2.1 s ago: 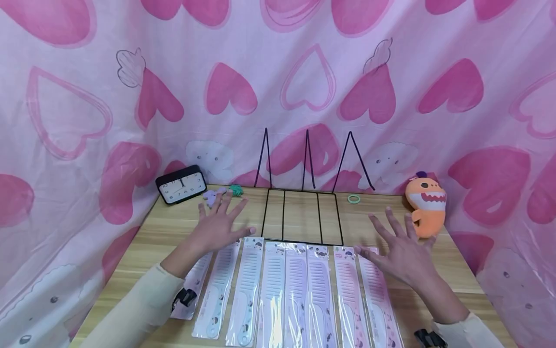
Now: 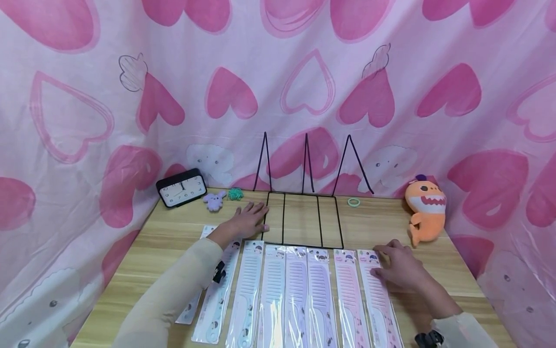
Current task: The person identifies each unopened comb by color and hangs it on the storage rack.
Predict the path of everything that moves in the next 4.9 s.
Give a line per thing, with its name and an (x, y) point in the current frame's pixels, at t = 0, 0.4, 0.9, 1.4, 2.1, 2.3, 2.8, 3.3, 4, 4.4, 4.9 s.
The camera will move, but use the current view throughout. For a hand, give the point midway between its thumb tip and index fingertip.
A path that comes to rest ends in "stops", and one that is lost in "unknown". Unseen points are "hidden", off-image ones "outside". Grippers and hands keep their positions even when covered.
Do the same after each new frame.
pink packaged comb: (378, 301) (379, 300) (382, 296) (384, 280) (374, 256) (371, 251) (368, 239) (367, 235) (361, 222) (355, 214) (352, 206)
right hand: (376, 263) (376, 263) (380, 257) (384, 234) (382, 216) (381, 211) (386, 200) (385, 195) (378, 182) (374, 174) (371, 167)

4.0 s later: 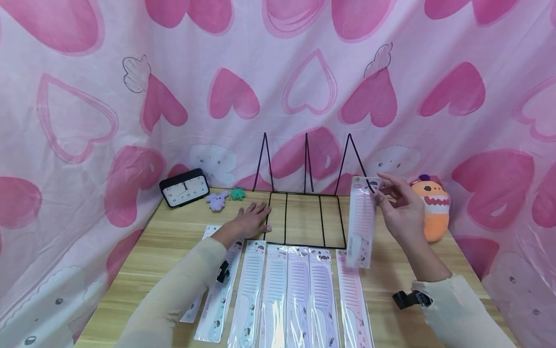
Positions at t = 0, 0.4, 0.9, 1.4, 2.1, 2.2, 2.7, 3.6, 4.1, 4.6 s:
pink packaged comb: (361, 222) (356, 214) (353, 207) (351, 197) (348, 188) (347, 187) (341, 181) stops
right hand: (380, 182) (375, 174) (372, 167) (370, 159) (367, 153) (368, 153) (371, 159) (364, 212) (356, 239) (354, 253)

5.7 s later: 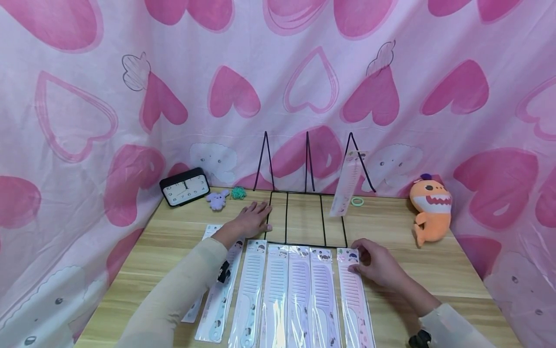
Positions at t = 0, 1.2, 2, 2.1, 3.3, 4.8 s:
pink packaged comb: (353, 300) (357, 272) (366, 241) (366, 240) (356, 216) (348, 193)
right hand: (352, 259) (364, 229) (384, 207) (384, 206) (376, 184) (368, 164)

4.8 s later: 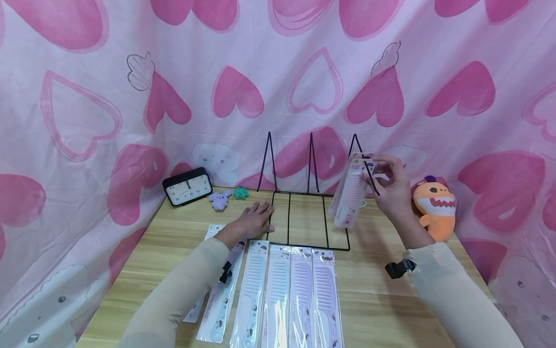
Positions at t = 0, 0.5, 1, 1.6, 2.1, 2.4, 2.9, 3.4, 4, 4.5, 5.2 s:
purple packaged comb: (327, 301) (327, 301) (327, 301) (327, 301) (327, 301) (327, 301) (327, 301) (329, 300) (331, 289) (331, 281) (329, 255)
right hand: (372, 166) (373, 165) (379, 185) (347, 243) (333, 264) (330, 266) (330, 266) (330, 264) (334, 249) (335, 240) (340, 220)

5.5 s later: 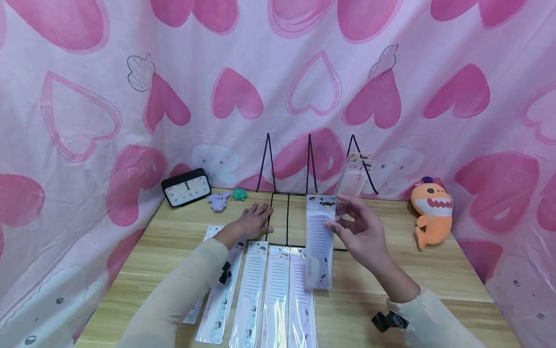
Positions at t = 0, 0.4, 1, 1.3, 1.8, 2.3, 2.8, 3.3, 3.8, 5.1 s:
purple packaged comb: (319, 243) (315, 236) (314, 231) (314, 229) (312, 209) (311, 198) (308, 193) (305, 189) stops
right hand: (335, 213) (330, 206) (328, 202) (328, 201) (323, 184) (323, 172) (322, 169) (323, 174) (325, 208) (305, 264)

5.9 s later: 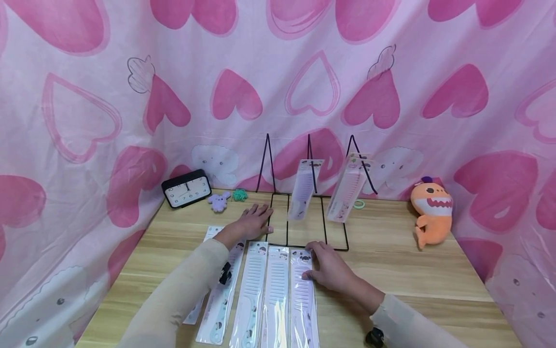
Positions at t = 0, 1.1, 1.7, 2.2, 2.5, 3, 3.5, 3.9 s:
purple packaged comb: (303, 300) (308, 284) (313, 254) (312, 238) (310, 234) (309, 217) (307, 206) (307, 204)
right hand: (304, 264) (312, 241) (321, 221) (324, 207) (323, 203) (320, 188) (320, 178) (321, 178)

